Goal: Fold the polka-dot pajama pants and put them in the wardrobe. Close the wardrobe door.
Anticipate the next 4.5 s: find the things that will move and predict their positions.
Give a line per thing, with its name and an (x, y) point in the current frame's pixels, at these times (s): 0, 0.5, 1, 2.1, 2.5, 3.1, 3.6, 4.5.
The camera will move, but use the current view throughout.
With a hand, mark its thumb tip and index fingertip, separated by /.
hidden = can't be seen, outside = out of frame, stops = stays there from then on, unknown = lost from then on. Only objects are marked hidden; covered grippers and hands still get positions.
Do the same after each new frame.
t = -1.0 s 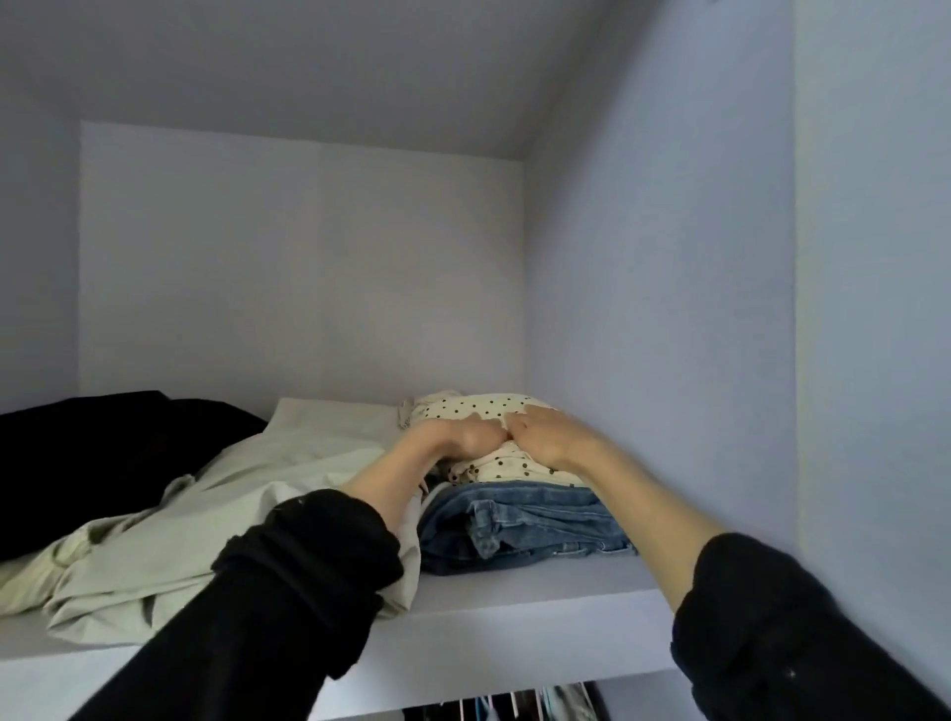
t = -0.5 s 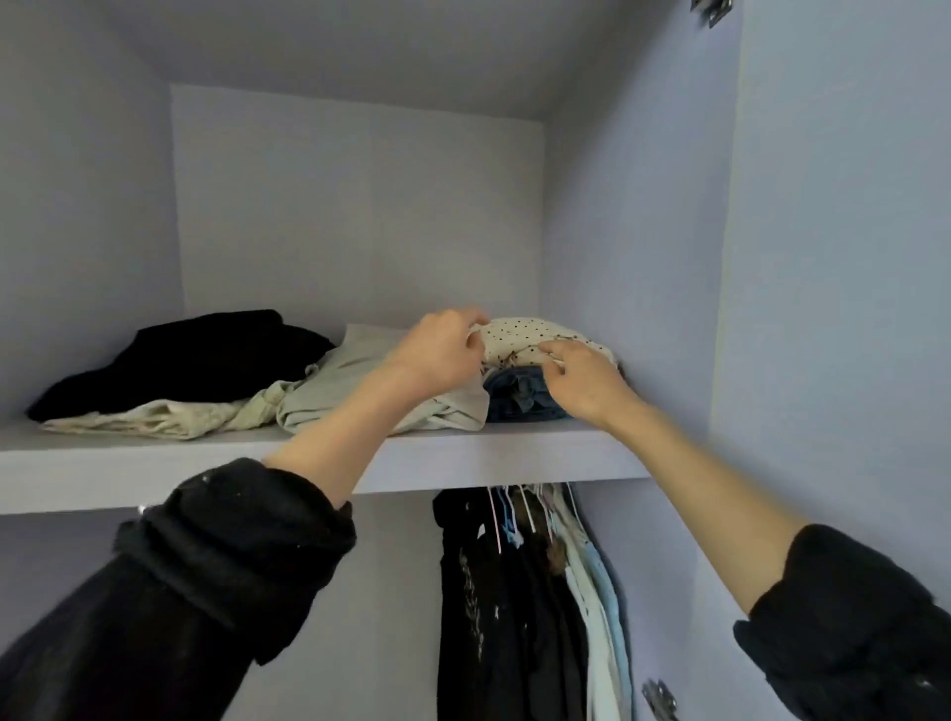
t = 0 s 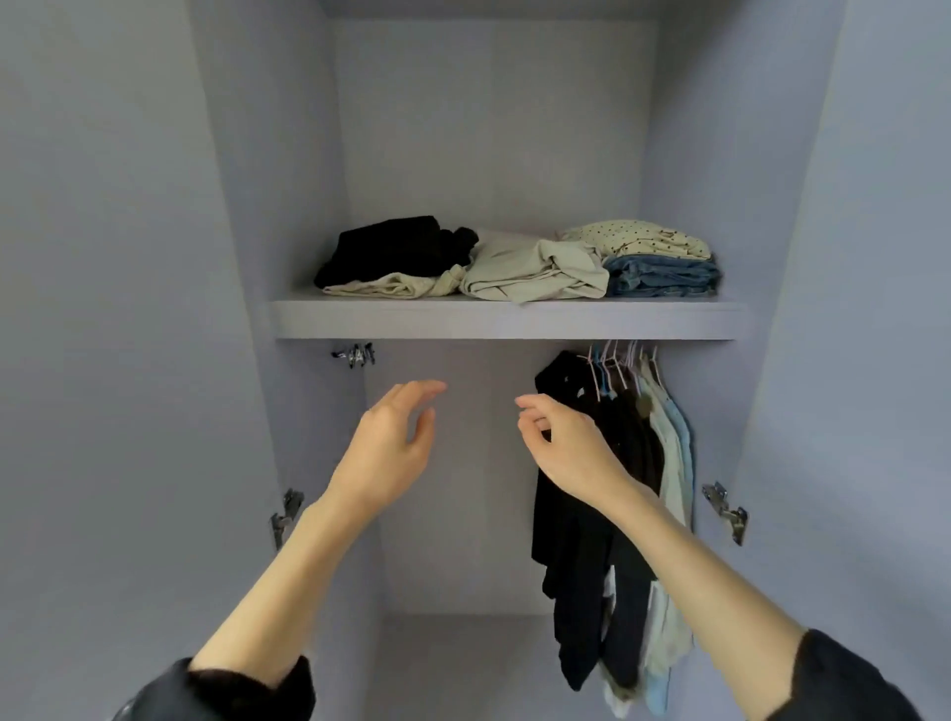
light grey wardrobe door with black handle: (119, 372) (119, 372) (84, 412) (360, 322) (363, 312) (379, 321) stops
plain light grey wardrobe door: (865, 372) (865, 372) (865, 372) (865, 372) (865, 372) (865, 372) outside (710, 325)
left hand: (428, 407)/(447, 380) outside outside (442, 405)/(469, 353) (444, 398)/(474, 345) (550, 407)/(569, 366) outside (648, 407)/(577, 303)
right hand: (521, 415)/(513, 394) (108, 598)/(118, 543) outside (488, 418)/(515, 355) (488, 406)/(511, 349) (722, 435)/(737, 378) outside (714, 335)/(687, 286)

